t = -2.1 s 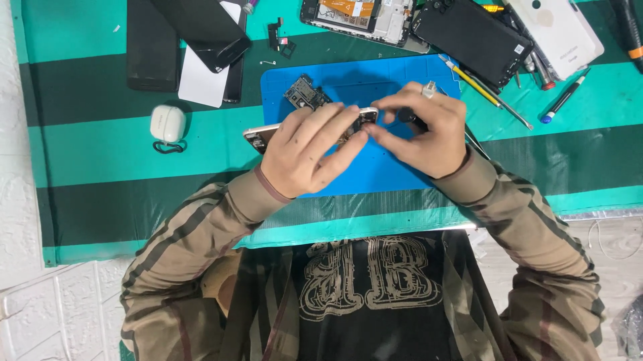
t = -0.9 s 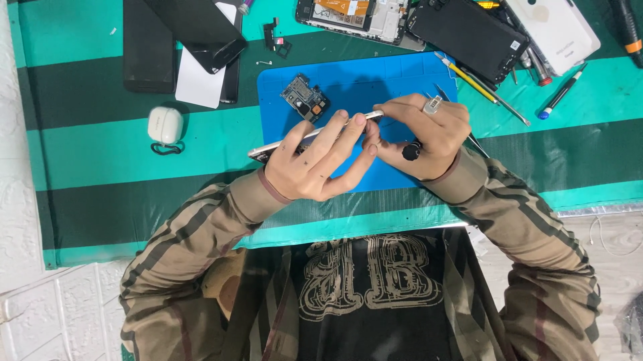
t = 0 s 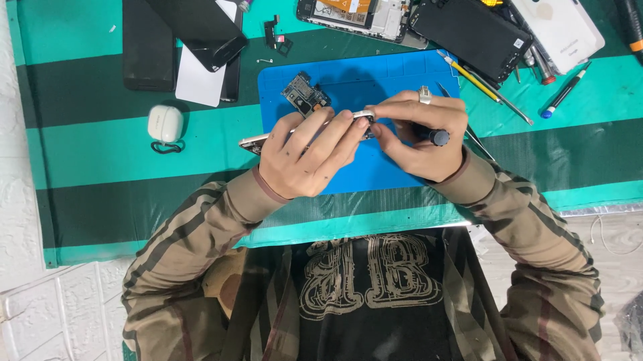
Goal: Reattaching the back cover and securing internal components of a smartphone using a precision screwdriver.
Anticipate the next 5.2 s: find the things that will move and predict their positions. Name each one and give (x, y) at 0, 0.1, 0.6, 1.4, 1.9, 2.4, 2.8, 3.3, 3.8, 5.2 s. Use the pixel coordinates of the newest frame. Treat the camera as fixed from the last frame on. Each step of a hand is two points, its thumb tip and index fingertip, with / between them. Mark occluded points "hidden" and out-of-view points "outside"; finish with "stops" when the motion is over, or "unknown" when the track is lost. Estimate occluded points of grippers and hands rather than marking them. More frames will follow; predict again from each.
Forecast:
open rose-gold phone housing: (307, 138) (307, 138) (307, 137) (311, 131) (313, 132) (314, 131) (314, 132) (313, 134) (310, 139) (314, 157)
black precision screwdriver: (430, 134) (430, 134) (431, 132) (428, 122) (427, 122) (429, 122) (429, 121) (427, 125) (427, 139) (419, 144)
left hand: (352, 136)/(365, 122) (352, 138)/(365, 121) (351, 140)/(361, 122) (354, 137)/(353, 111) (358, 139)/(351, 114) (358, 140)/(352, 112) (356, 138)/(354, 112) (352, 143)/(362, 119) (351, 151)/(364, 122) (346, 119)/(354, 110)
right hand: (374, 120)/(369, 114) (372, 120)/(369, 114) (370, 122)/(366, 112) (370, 117)/(368, 104) (369, 119)/(366, 104) (370, 118)/(369, 103) (369, 117)/(369, 104) (368, 120)/(369, 109) (361, 122)/(366, 112) (357, 124)/(359, 116)

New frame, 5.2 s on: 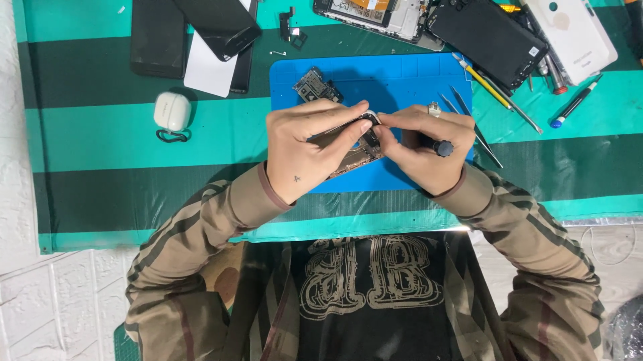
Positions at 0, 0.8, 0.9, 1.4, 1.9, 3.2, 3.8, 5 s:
open rose-gold phone housing: (327, 152) (327, 167) stops
black precision screwdriver: (434, 144) (412, 113) (405, 110) (394, 114) (393, 119) (377, 132) stops
left hand: (362, 116)/(372, 107) (368, 134)/(368, 124) (367, 135)/(367, 125) (367, 133)/(367, 124) (358, 129)/(367, 126) (357, 129)/(371, 127) (357, 130)/(368, 127) (367, 129)/(374, 129)
right hand: (371, 121)/(374, 113) (402, 119)/(404, 98) (397, 115)/(413, 90) (384, 123)/(401, 108) (383, 122)/(394, 113) (373, 131)/(372, 136) (371, 132)/(386, 133) (372, 132)/(375, 138)

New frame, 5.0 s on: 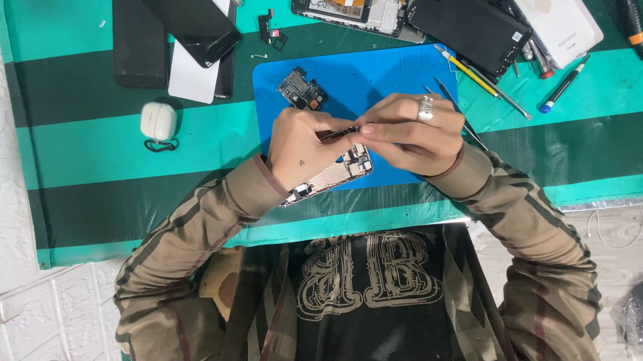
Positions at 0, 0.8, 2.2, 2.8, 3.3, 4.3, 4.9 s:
black precision screwdriver: (362, 128) (361, 126) (379, 120) (367, 131) (361, 140) (367, 129) (360, 141)
right hand: (356, 130)/(359, 135) (358, 125)/(360, 126) (369, 126)/(380, 109) (363, 136)/(372, 132) (359, 143)/(358, 144) (357, 135)/(368, 124) (355, 146)/(363, 145)

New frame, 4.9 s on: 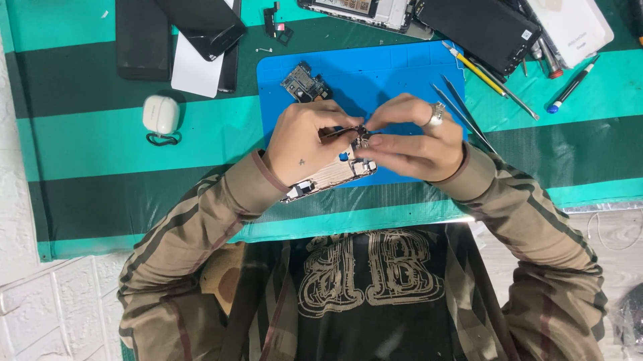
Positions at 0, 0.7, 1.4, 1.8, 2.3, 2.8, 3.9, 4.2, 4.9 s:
black precision screwdriver: (366, 138) (361, 129) (419, 91) (417, 93) (415, 94) (417, 94) (418, 91) (417, 90) (421, 97)
tiny black phone component: hidden hidden hidden hidden hidden hidden (353, 106) (351, 108) (361, 121)
left hand: (350, 129)/(362, 127) (344, 125)/(345, 132) (368, 140)/(361, 131) (370, 140)/(363, 134) (368, 135)/(358, 134) (363, 129)/(361, 130) (352, 100)/(352, 101) (350, 99)/(348, 104) (363, 117)/(353, 122)
right hand: (360, 144)/(369, 143) (358, 137)/(359, 123) (412, 90)/(442, 63) (407, 96)/(434, 68) (403, 96)/(428, 69) (403, 95)/(428, 71) (406, 93)/(432, 67) (407, 90)/(431, 64) (381, 104)/(384, 104)

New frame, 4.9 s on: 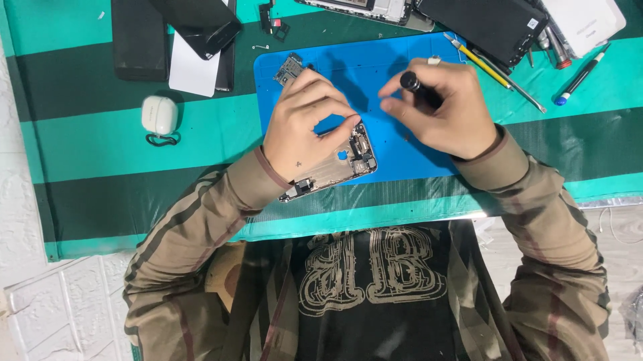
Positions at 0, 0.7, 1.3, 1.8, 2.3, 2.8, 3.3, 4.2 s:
open rose-gold phone housing: (323, 162) (323, 162) (325, 165) (331, 177) (332, 177) (335, 173) (338, 174) (331, 169)
black precision screwdriver: (421, 91) (412, 98) (423, 94) (430, 87) (431, 81) (428, 81) (427, 91) (422, 126)
tiny black phone component: (359, 117) (365, 116) (372, 115) (378, 112) (379, 108) (378, 107) (376, 117) (362, 124)
left hand: (361, 113)/(351, 119) (361, 118)/(358, 114) (355, 189)/(347, 126) (361, 174)/(369, 118) (363, 176)/(372, 119) (357, 150)/(370, 100) (359, 144)/(371, 101) (354, 126)/(366, 114)
right hand: (380, 99)/(383, 99) (368, 118)/(369, 108) (375, 113)/(375, 103) (383, 112)/(383, 100) (384, 108)/(385, 98) (382, 112)/(384, 102) (374, 125)/(379, 111) (370, 118)/(372, 121)

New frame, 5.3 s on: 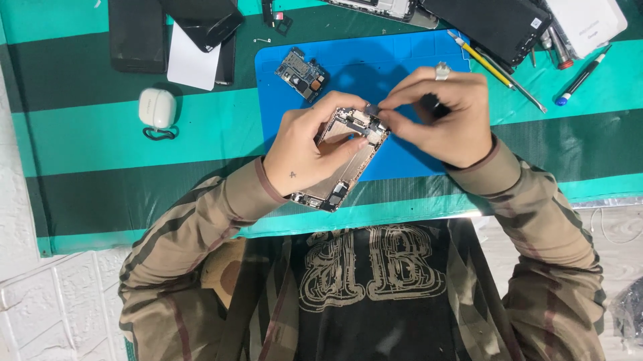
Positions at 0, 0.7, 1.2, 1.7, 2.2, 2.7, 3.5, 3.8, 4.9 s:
open rose-gold phone housing: (339, 159) (352, 157) (362, 165) (365, 172) (364, 174) (366, 178) (377, 180) (377, 180) (356, 160)
black precision screwdriver: (435, 106) (442, 124) (424, 161) (427, 185) (419, 185) (409, 199) (398, 227) (399, 227) (411, 160)
tiny black phone component: (372, 109) (380, 114) (367, 137) (367, 150) hidden hidden hidden hidden hidden
left hand: (364, 133)/(369, 102) (359, 132)/(364, 98) (364, 146)/(360, 104) (367, 161)/(365, 121) (366, 161)/(365, 122) (357, 162)/(365, 130) (356, 178)/(358, 167) (356, 171)/(351, 180) (354, 124)/(356, 124)
right hand: (376, 105)/(383, 109) (387, 112)/(392, 109) (382, 138)/(381, 132) (385, 163)/(380, 151) (380, 163)/(373, 149) (375, 175)/(370, 158) (369, 188)/(372, 184) (368, 187)/(372, 185) (367, 135)/(374, 128)

